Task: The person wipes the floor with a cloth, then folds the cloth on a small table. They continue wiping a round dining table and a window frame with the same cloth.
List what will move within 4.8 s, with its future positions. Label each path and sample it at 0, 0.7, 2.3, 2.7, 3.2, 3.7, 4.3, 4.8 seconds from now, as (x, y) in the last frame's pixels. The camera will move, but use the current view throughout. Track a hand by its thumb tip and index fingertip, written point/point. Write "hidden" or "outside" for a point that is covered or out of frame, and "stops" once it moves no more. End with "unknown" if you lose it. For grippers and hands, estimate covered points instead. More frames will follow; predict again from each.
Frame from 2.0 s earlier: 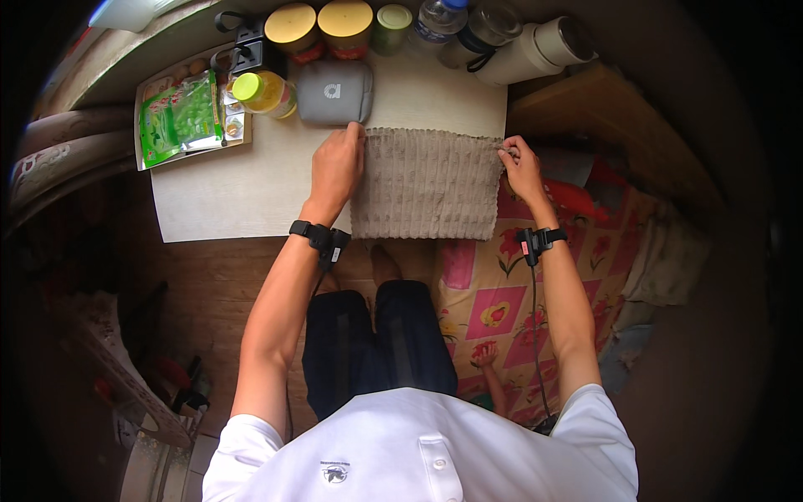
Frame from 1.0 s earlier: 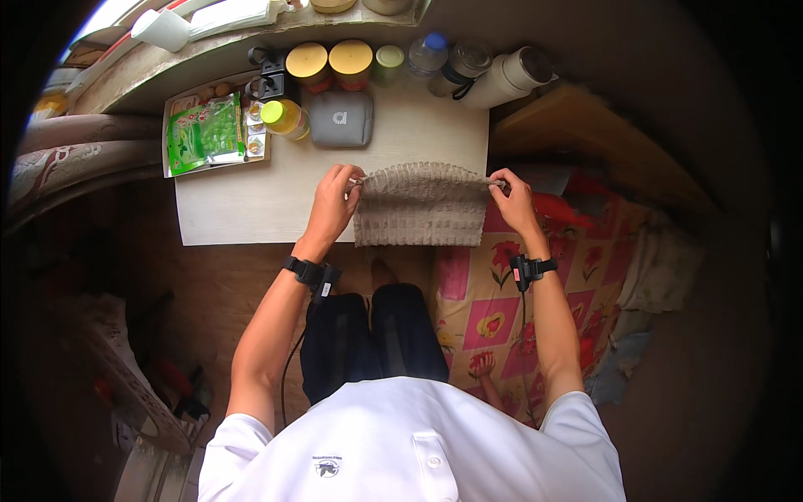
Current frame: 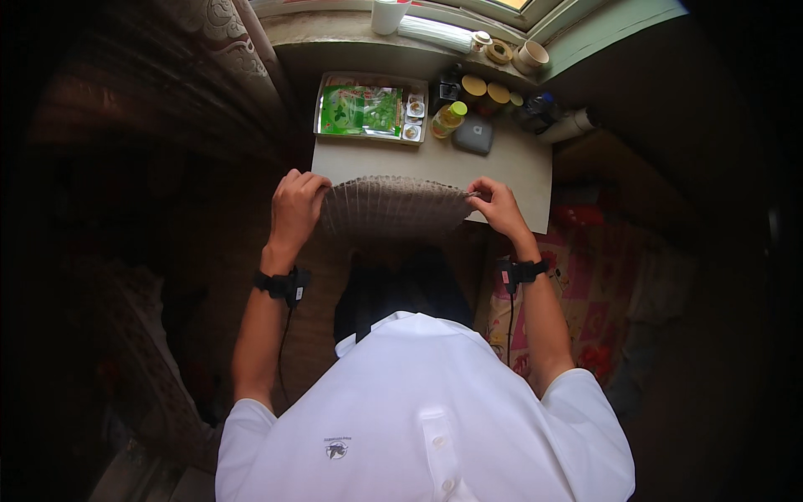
gray-brown cloth: (397, 206) (379, 182) (379, 161) (383, 195) (386, 224) (379, 188) stops
left hand: (322, 186)/(324, 184) (330, 190)/(331, 186) (321, 185)/(323, 176) (333, 221)/(334, 215) (327, 219)/(327, 213) (331, 207)/(323, 197) (347, 219)/(346, 204) (344, 209)/(344, 202)
right hand: (467, 197)/(468, 193) (437, 188)/(435, 185) (445, 179)/(447, 174) (441, 216)/(443, 212) (448, 218)/(451, 214) (422, 209)/(425, 194) (429, 210)/(429, 203) (431, 206)/(432, 203)

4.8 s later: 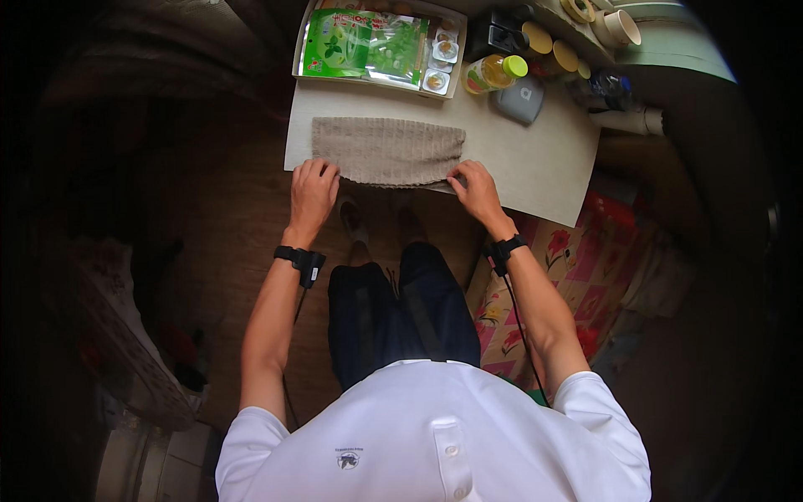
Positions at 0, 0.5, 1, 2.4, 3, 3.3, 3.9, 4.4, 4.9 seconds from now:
gray-brown cloth: (388, 151) (393, 142) (398, 111) (382, 154) (371, 165) (314, 193) (219, 267) (139, 290) (97, 330)
left hand: (336, 177)/(337, 169) (322, 122)/(321, 116) (299, 85)/(299, 78) (323, 129)/(320, 116) (299, 161)/(301, 153) (265, 227)/(264, 222) (218, 307)/(214, 305) (149, 335)/(147, 334) (118, 360)/(115, 361)
right hand: (452, 179)/(454, 175) (471, 120)/(473, 116) (508, 104)/(507, 100) (446, 132)/(451, 126) (440, 153)/(436, 144) (388, 182)/(383, 174) (238, 209)/(231, 208) (131, 239)/(132, 232) (75, 300)/(73, 296)

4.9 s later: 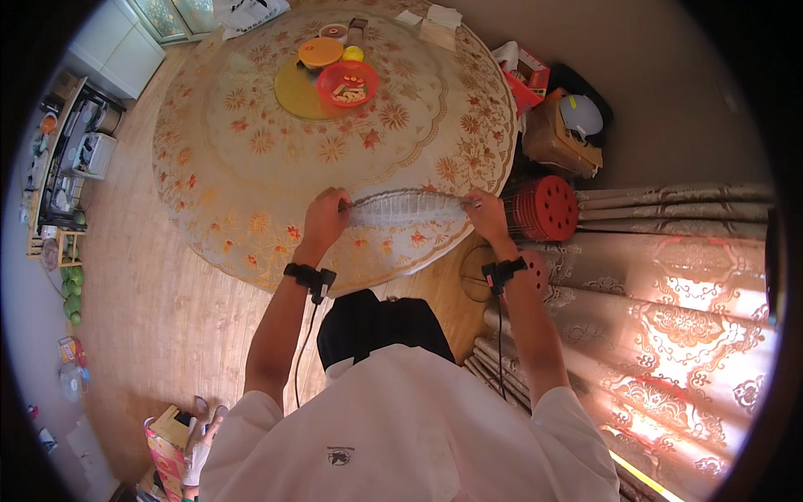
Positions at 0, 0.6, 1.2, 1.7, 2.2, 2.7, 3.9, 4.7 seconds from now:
gray-brown cloth: (408, 210) (393, 149) (388, 151) (419, 126) (373, 151) (394, 141) (378, 159) (372, 156)
left hand: (343, 207)/(346, 201) (337, 165)/(341, 157) (295, 216)/(296, 223) (309, 217)/(310, 224) (322, 217)/(323, 220) (344, 215)/(346, 220) (305, 215)/(313, 222) (270, 214)/(277, 218)
right hand: (464, 203)/(468, 195) (441, 180)/(440, 169) (390, 175)/(372, 159) (410, 133)/(401, 116) (361, 170)/(354, 149) (384, 154)/(380, 132) (360, 166)/(357, 147) (362, 161)/(362, 138)

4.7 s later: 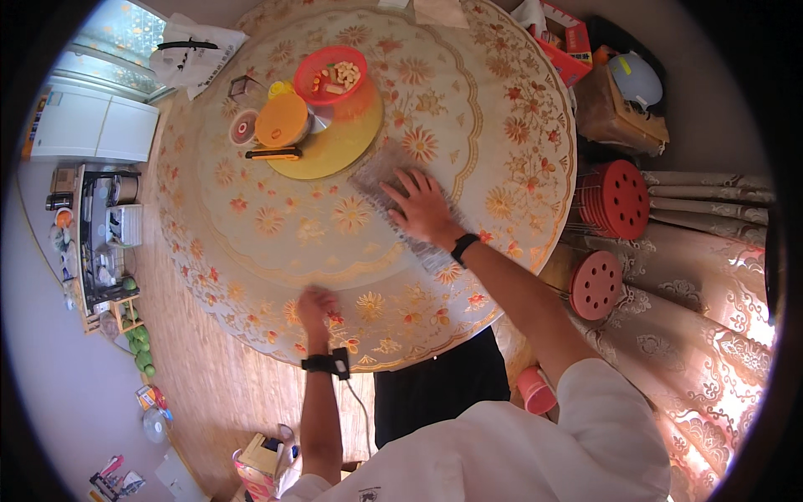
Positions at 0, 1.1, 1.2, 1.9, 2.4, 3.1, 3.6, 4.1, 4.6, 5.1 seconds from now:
gray-brown cloth: (408, 203) (422, 197) (420, 200) (430, 200) (389, 232) (386, 225) (428, 199) (375, 228) (405, 214) (425, 201)
glass turntable with yellow center: (320, 129) (332, 120) (332, 120) (333, 117) (323, 124) stops
left hand: (311, 286)/(319, 287) (306, 284)/(315, 287) (310, 284)/(319, 287) (291, 283)/(294, 286) (358, 285)/(367, 288) (377, 280)/(386, 288) (297, 280)/(301, 288) (353, 286)/(362, 293) (332, 280)/(340, 287) (315, 290)/(321, 287)
right hand: (398, 211)/(389, 184) (406, 198)/(400, 170) (402, 202)/(397, 174) (419, 199)/(406, 171) (380, 241)/(366, 214) (374, 233)/(363, 204) (411, 195)/(406, 166) (360, 236)/(350, 207) (385, 212)/(381, 183) (407, 201)/(399, 172)

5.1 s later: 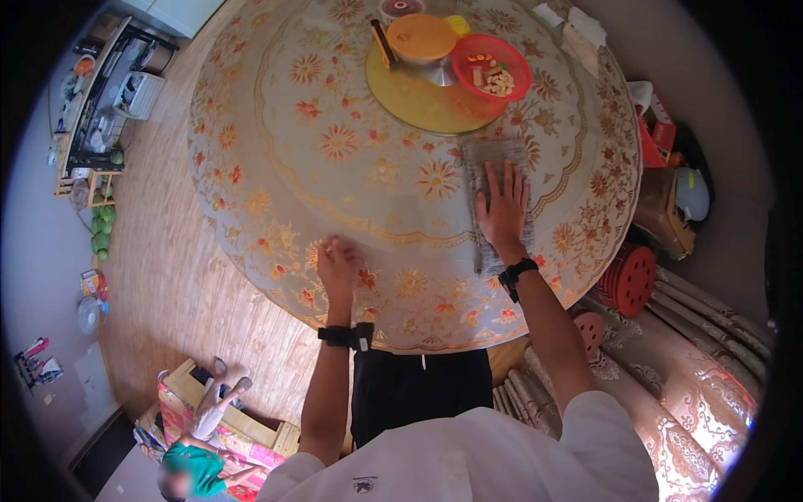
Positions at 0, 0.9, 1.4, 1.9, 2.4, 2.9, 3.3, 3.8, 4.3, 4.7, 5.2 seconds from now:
gray-brown cloth: (498, 201) (407, 182) (418, 271) (489, 291) (578, 312) (590, 343) (652, 349) (662, 330) (684, 299) (692, 249) (600, 266)
left hand: (341, 240)/(346, 239) (361, 240)/(357, 237) (365, 292)/(370, 287) (473, 294)/(463, 272) (586, 308)/(558, 310) (582, 344)/(581, 318) (625, 358)/(644, 345) (642, 315)/(650, 306) (682, 283)/(696, 273) (676, 242)/(670, 226) (588, 259)/(576, 249)
right hand: (479, 192)/(487, 162) (383, 192)/(367, 162) (399, 272)/(386, 261) (541, 298)/(521, 283) (588, 321)/(583, 289) (615, 335)/(612, 296) (650, 360)/(660, 351) (682, 329)/(682, 317) (701, 292)/(700, 278) (707, 247)/(706, 235) (613, 251)/(602, 243)

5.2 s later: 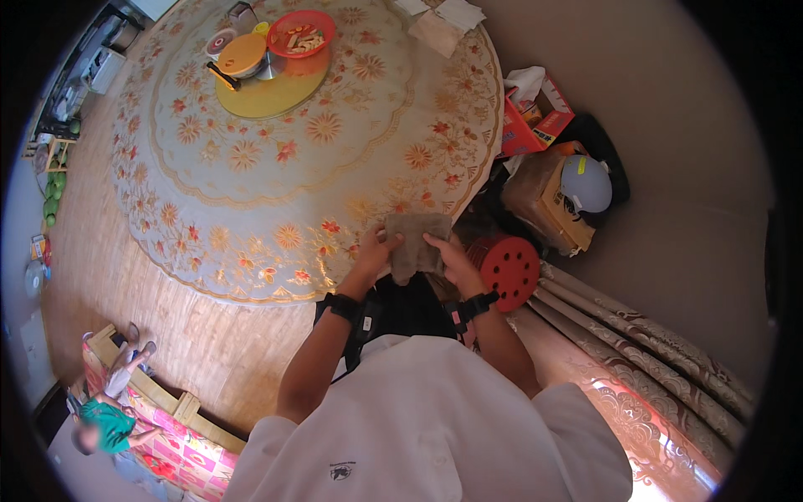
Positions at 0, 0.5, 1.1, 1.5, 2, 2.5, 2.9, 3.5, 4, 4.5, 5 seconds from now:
gray-brown cloth: (417, 242) (418, 160) (437, 149) (433, 151) (432, 152) (421, 160) (405, 162) (414, 159) (438, 93) (369, 191) (421, 214)
left hand: (394, 232)/(390, 224) (310, 209)/(317, 211) (306, 214)/(312, 213) (294, 223)/(300, 226) (291, 220)/(294, 219) (285, 219)/(292, 219) (287, 219)/(294, 220) (295, 216)/(301, 218) (292, 219)/(298, 222) (283, 218)/(288, 222) (337, 232)/(333, 233)
right hand: (430, 226)/(426, 220) (424, 149)/(429, 146) (440, 150)/(445, 141) (445, 153)/(475, 152) (406, 163)/(421, 138) (414, 143)/(423, 134) (416, 145)/(413, 149) (429, 134)/(430, 136) (432, 96)/(429, 83) (368, 208)/(355, 200) (441, 197)/(440, 186)

